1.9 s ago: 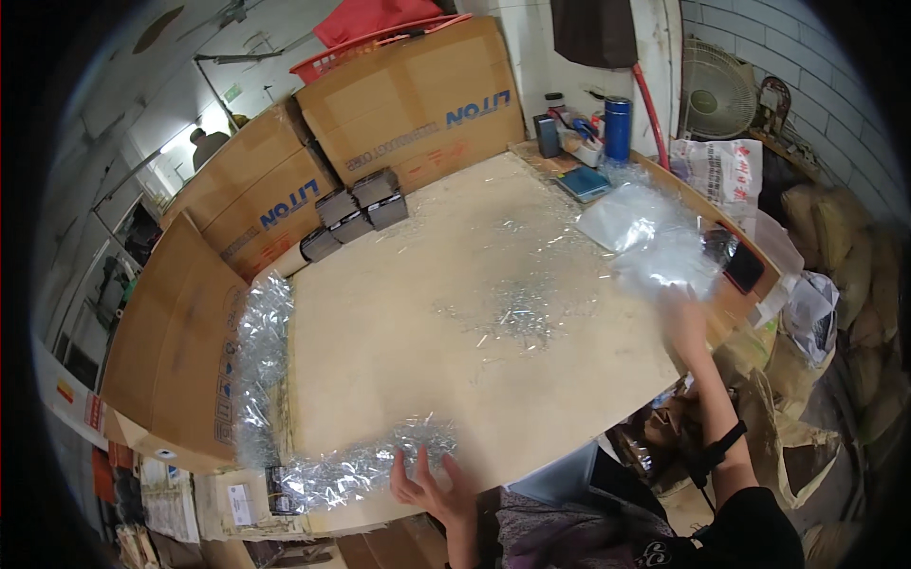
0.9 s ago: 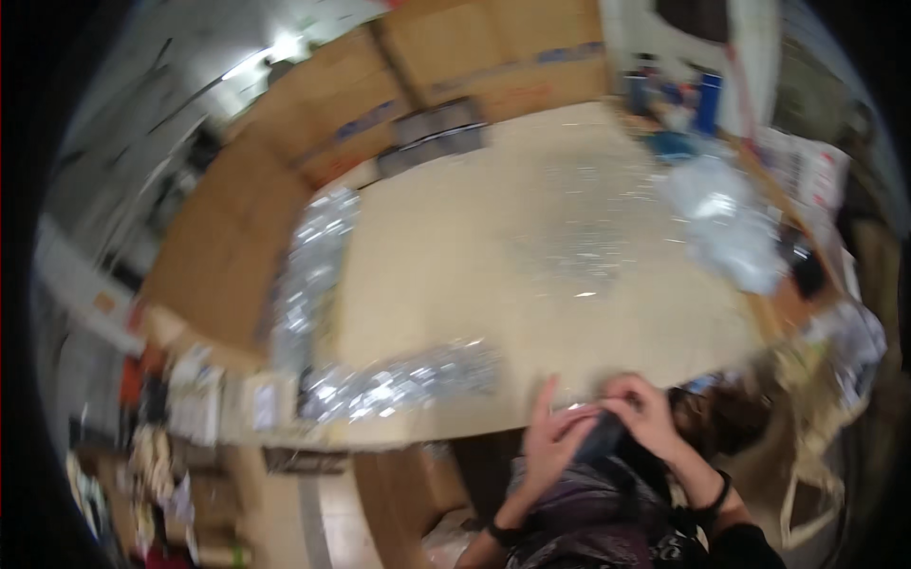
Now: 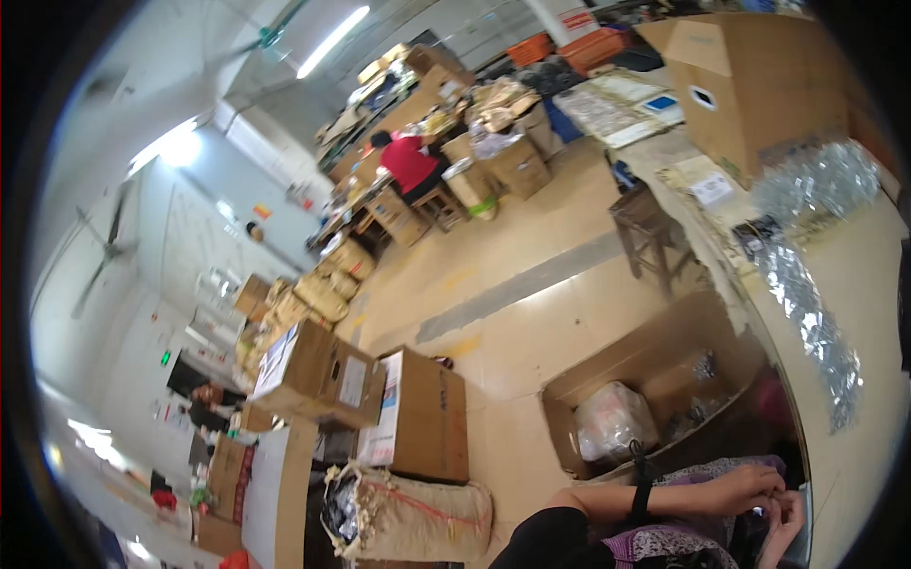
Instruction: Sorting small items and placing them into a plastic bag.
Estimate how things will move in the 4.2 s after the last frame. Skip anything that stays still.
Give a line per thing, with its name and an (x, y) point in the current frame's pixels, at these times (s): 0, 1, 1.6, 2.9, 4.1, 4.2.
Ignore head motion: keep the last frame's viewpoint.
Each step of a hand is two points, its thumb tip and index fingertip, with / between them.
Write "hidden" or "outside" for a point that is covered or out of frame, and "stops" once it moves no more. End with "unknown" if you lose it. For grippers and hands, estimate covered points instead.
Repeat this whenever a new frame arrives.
small clear plastic bag: (762, 512) (720, 541) (718, 533) (731, 539) (737, 545) (741, 545)
left hand: (765, 513)/(777, 485) (722, 524)/(719, 515) (727, 530)/(729, 529) (735, 532)/(740, 531) stops
right hand: (773, 504)/(776, 497) (727, 547)/(731, 548) (821, 538)/(829, 538) (791, 499)/(833, 482) (743, 560)/(755, 557) (750, 561)/(761, 559)

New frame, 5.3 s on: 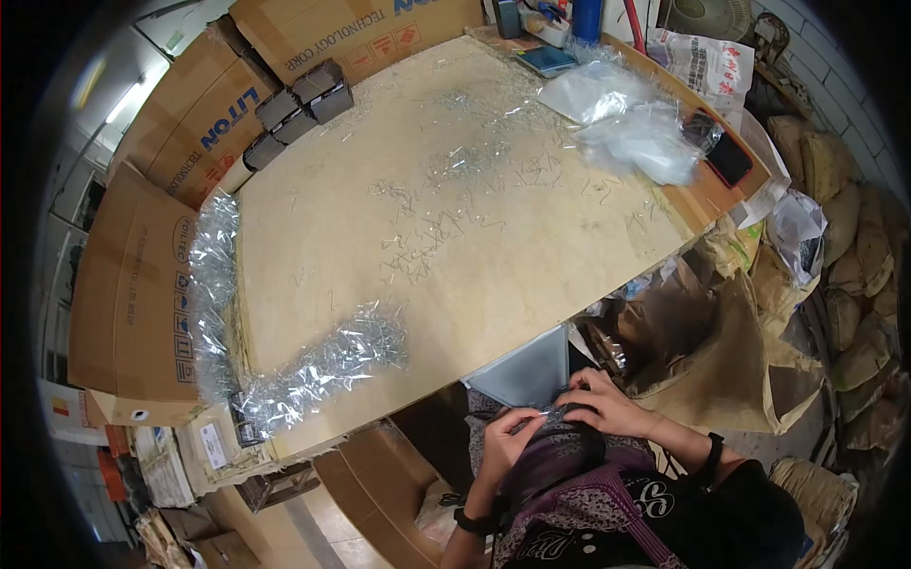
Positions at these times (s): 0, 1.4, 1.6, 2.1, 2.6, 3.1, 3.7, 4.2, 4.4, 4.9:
small clear plastic bag: (552, 417) (554, 415) (554, 414) (553, 426) (514, 395) (484, 383) (383, 322) (397, 307) stops
bunch of small metal pins: hidden hidden hidden hidden hidden hidden (497, 177) (514, 203) stops
left hand: (540, 421)/(539, 415) (540, 420)/(539, 415) (539, 419)/(538, 415) (547, 443)/(545, 420) (523, 401)/(523, 379) (489, 381)/(484, 364) (397, 326)/(376, 315) (389, 315)/(360, 306) (416, 292)/(386, 278) (527, 328)/(531, 310)
right hand: (571, 412)/(562, 398) (569, 411)/(560, 394) (570, 400)/(561, 388) (571, 422)/(560, 415) (530, 391)/(508, 371) (490, 363)/(489, 357) (475, 194)/(476, 171) (540, 316)/(529, 306) (485, 438)/(463, 402) (477, 464)/(449, 443)

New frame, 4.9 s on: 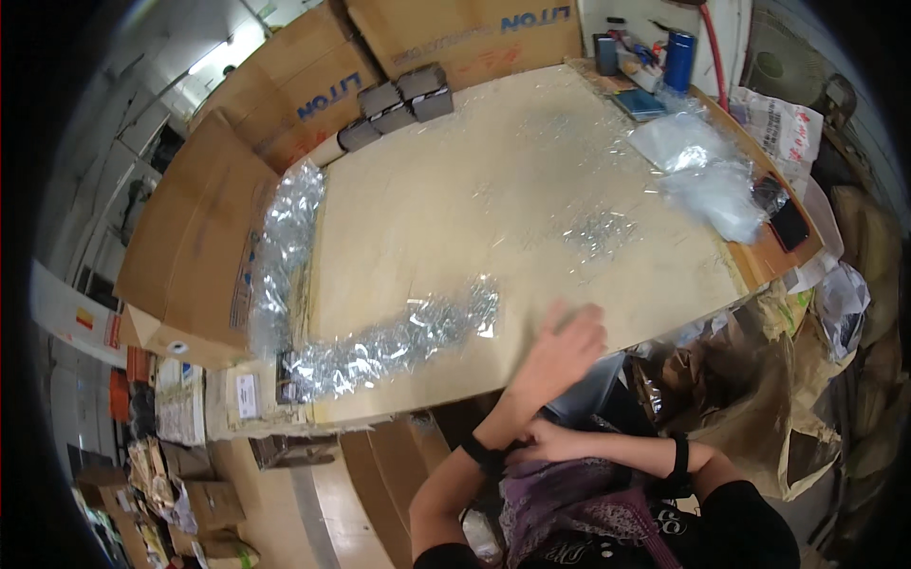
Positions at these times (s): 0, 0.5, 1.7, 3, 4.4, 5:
small clear plastic bag: hidden (719, 213) (689, 210) (595, 419) (580, 436) (590, 436)
bunch of small metal pins: (598, 235) (598, 235) (598, 235) (598, 235) (579, 332) (596, 391)
left hand: (589, 348)/(596, 332) (520, 354)/(516, 341) (508, 352)/(508, 341) (568, 406)/(570, 412) (576, 436)/(576, 430) (582, 444)/(581, 438)
right hand: (513, 467)/(491, 442) (717, 243)/(718, 231) (688, 210)/(696, 211) (598, 402)/(601, 403) (568, 388)/(559, 329) (594, 383)/(578, 362)

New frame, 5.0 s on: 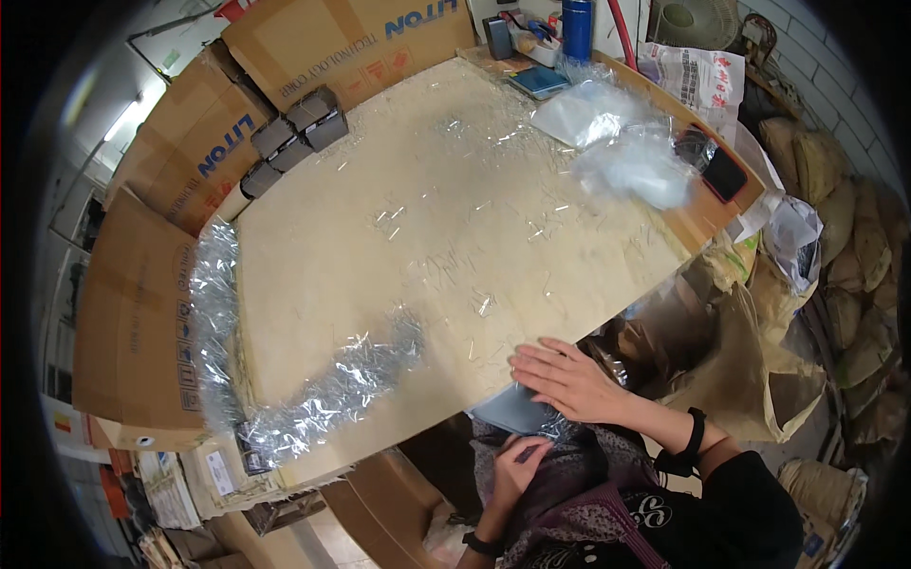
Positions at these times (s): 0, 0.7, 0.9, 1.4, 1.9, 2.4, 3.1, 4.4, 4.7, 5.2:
small clear plastic bag: (554, 437) (554, 429) (557, 433) (560, 454) (403, 354) (427, 351) stops
small clear plastic bag: hidden hidden hidden hidden (620, 195) (599, 277) (545, 416) (544, 441) stops
bunch of small metal pins: hidden hidden hidden hidden hidden hidden (477, 140) (487, 175) (467, 233) (456, 275)
left hand: (548, 446)/(545, 440) (546, 442)/(544, 437) (548, 442)/(547, 436) (560, 459)/(558, 448) (405, 351)/(382, 344) (437, 363)/(404, 346) (522, 408)/(526, 405) (543, 437)/(542, 430) stops
right hand: (542, 389)/(518, 374) (572, 434)/(562, 411) (572, 438)/(558, 416) (574, 448)/(565, 443) (600, 226)/(602, 214) (599, 276)/(595, 263) (548, 402)/(546, 399) (464, 189)/(471, 159) (464, 265)/(446, 233) (443, 297)/(421, 278)

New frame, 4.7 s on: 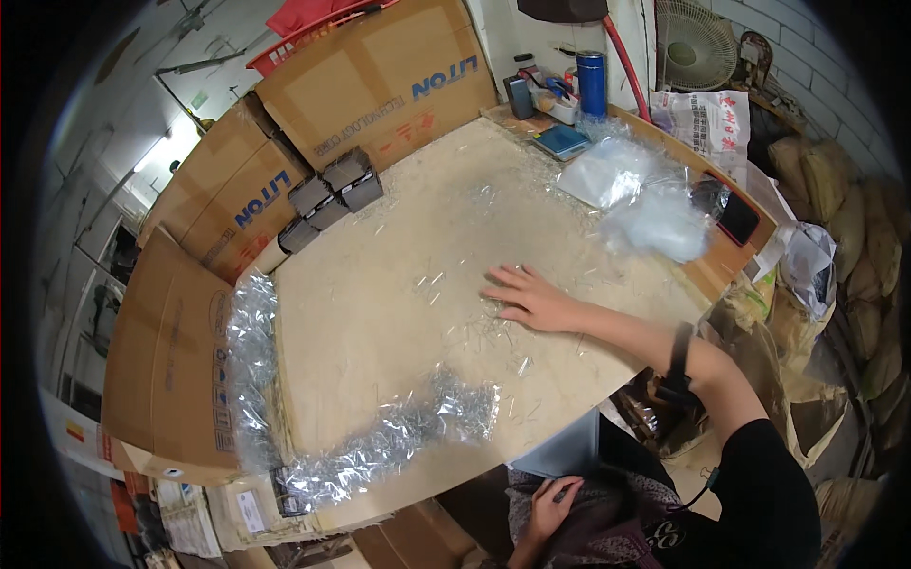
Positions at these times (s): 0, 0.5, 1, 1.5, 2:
bunch of small metal pins: (505, 302) (496, 340) (554, 386) (560, 437) (600, 481)
right hand: (501, 329)/(483, 298) (481, 359)/(460, 341) (559, 374)/(532, 364) (555, 457)/(540, 439) (574, 349)/(550, 329)

